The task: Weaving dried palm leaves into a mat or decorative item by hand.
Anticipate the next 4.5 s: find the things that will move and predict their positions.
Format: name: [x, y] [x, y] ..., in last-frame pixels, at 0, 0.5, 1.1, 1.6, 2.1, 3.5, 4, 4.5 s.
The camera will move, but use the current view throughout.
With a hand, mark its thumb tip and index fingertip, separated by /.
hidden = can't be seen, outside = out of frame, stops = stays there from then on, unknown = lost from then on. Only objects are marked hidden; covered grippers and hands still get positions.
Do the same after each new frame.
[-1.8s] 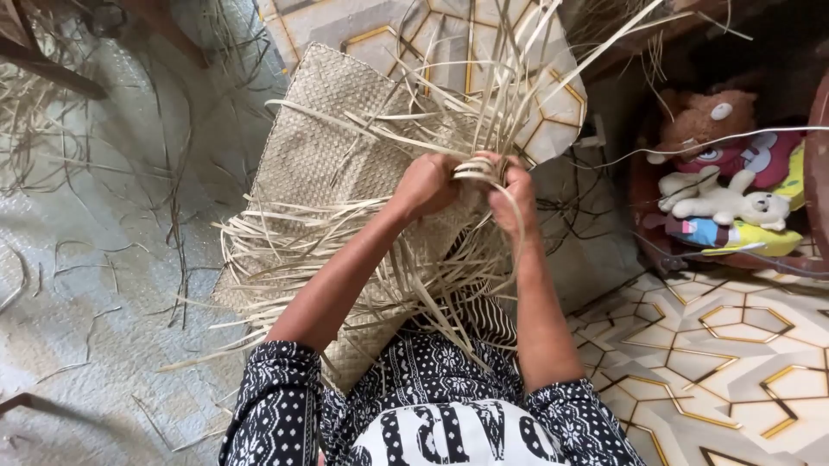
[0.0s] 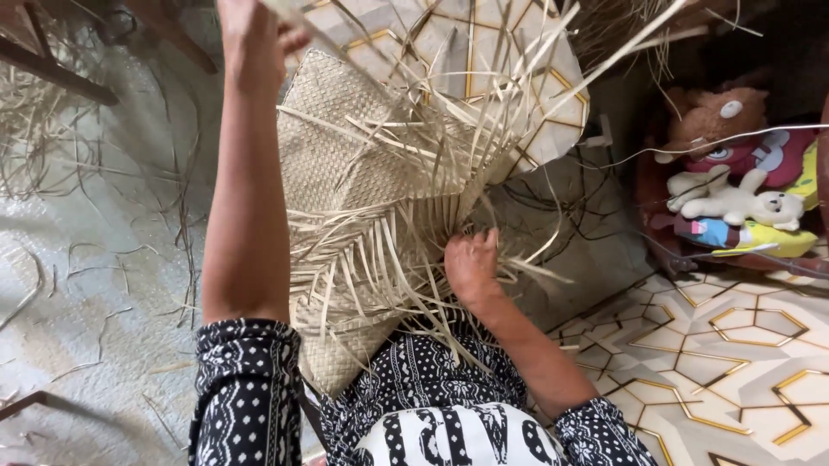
woven palm leaf mat: [363, 217] [353, 216] [339, 222] [352, 232] [366, 290] [374, 270] [372, 268] [378, 274]
dried palm leaf strip: hidden [294, 44] [206, 75] hidden hidden hidden hidden hidden
right hand: [457, 255]/[460, 258] [459, 255]/[461, 253] [454, 259]/[464, 219] [430, 223]/[435, 237] [443, 248]/[456, 255] [451, 202]/[449, 191] [445, 199]/[446, 193] [416, 229]/[421, 226]

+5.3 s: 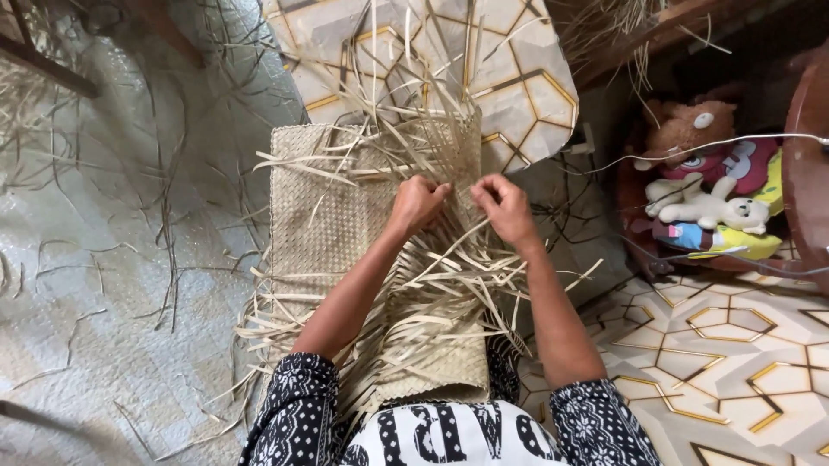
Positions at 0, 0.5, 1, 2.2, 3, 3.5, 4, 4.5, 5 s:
dried palm leaf strip: hidden hidden hidden hidden [542, 224] [550, 232] [585, 227] [588, 254] hidden
left hand: [455, 191]/[446, 214] [506, 268]/[496, 245] [498, 277]/[480, 269] [499, 289]/[483, 286] stops
right hand: [473, 190]/[474, 190] [503, 256]/[504, 255] [515, 228]/[518, 230] [494, 258]/[490, 247] [543, 216]/[543, 219] [561, 213]/[579, 194] [620, 194]/[626, 194] [615, 207]/[635, 191] [472, 253]/[471, 246]

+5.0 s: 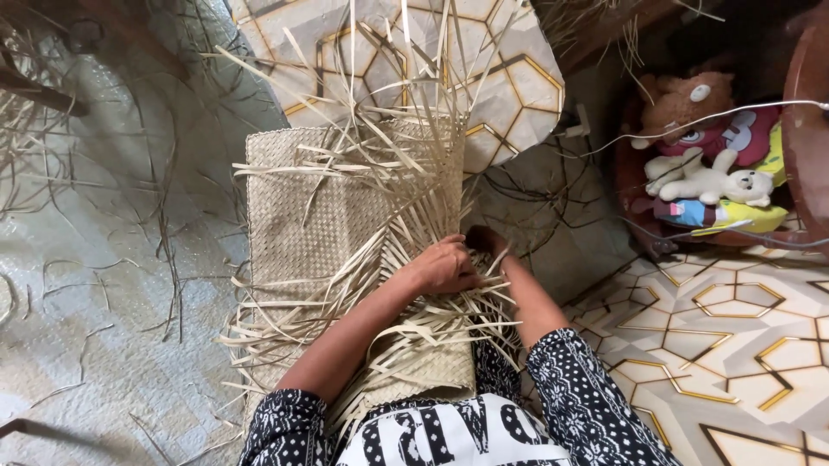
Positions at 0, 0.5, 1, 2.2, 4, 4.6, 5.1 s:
long dried palm leaf strip: hidden hidden [524, 204] [507, 229] [349, 212] [415, 214] [391, 187]
left hand: [485, 289]/[472, 285] [483, 286]/[472, 283] [481, 286]/[468, 282] [493, 239]/[490, 213] [228, 181]/[228, 182] [404, 229]/[409, 225] [368, 195]/[370, 189]
right hand: [468, 246]/[467, 239] [475, 247]/[467, 240] [546, 179]/[547, 174] [530, 192]/[523, 190] [454, 205]/[454, 209] [427, 211]/[428, 219] [421, 173]/[417, 168]

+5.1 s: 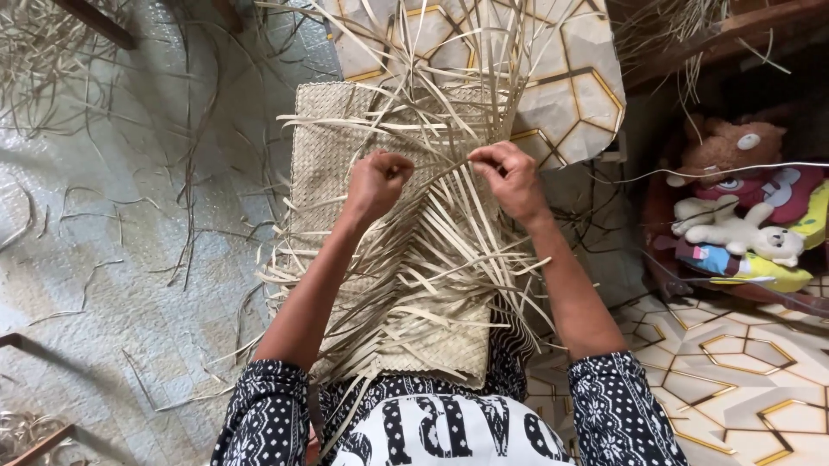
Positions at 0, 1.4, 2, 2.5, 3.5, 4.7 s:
left hand: [411, 176]/[415, 171] [431, 182]/[432, 182] [427, 184]/[433, 183] [426, 186]/[431, 183] [423, 189]/[433, 180] [436, 180]/[438, 177]
right hand: [473, 163]/[470, 157] [455, 173]/[457, 167] [447, 160]/[453, 157] [458, 175]/[459, 168] [443, 166]/[442, 168] [458, 176]/[464, 179]

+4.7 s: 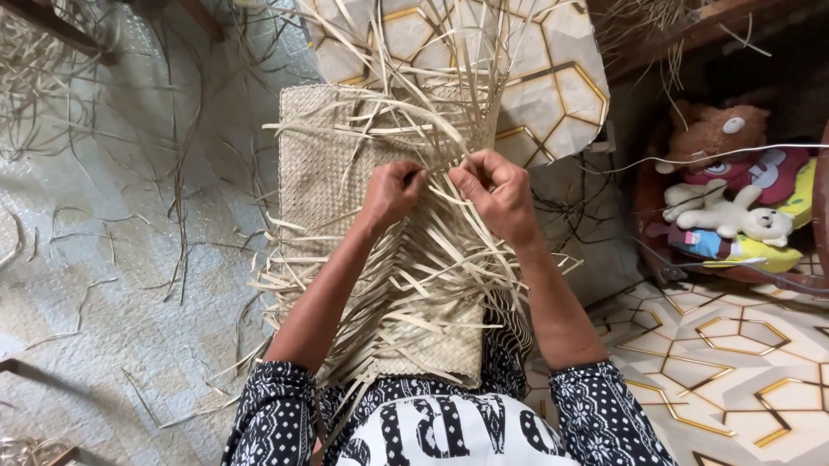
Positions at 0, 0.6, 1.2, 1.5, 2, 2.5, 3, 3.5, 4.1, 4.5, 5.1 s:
left hand: [425, 182]/[427, 179] [426, 179]/[427, 175] [426, 186]/[425, 190] [426, 180]/[425, 179] [429, 175]/[431, 180] [429, 179]/[428, 182] [435, 184]/[432, 185] [433, 180]/[434, 184] [445, 177]/[440, 181] [446, 183]/[436, 185] [441, 188]/[441, 186]
right hand: [446, 177]/[452, 179] [441, 188]/[448, 192] [428, 160]/[428, 147] [431, 168]/[435, 165] [429, 190]/[438, 185] [443, 196]/[446, 196] [421, 160]/[425, 154] [439, 185]/[447, 177] [447, 174]/[448, 173] [448, 159]/[451, 154] [446, 169]/[460, 158]

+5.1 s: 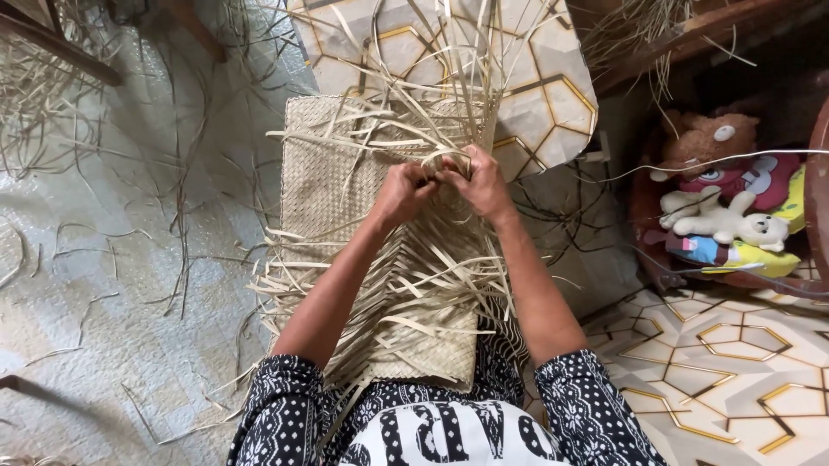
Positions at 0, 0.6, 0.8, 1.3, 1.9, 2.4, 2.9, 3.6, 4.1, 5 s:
left hand: [435, 195]/[435, 194] [443, 183]/[446, 184] [439, 186]/[440, 186] [446, 188]/[441, 188] [448, 183]/[442, 186] [448, 179]/[448, 184] [449, 184]/[447, 186] [455, 180]/[448, 182] [460, 170]/[454, 183] [453, 179]/[454, 182]
right hand: [440, 177]/[453, 166] [437, 191]/[446, 189] [448, 182]/[463, 193] [447, 173]/[447, 167] [437, 195]/[455, 199] [457, 183]/[460, 180] [447, 161]/[471, 152] [466, 184]/[480, 197] [447, 160]/[459, 165] [470, 174]/[483, 191]

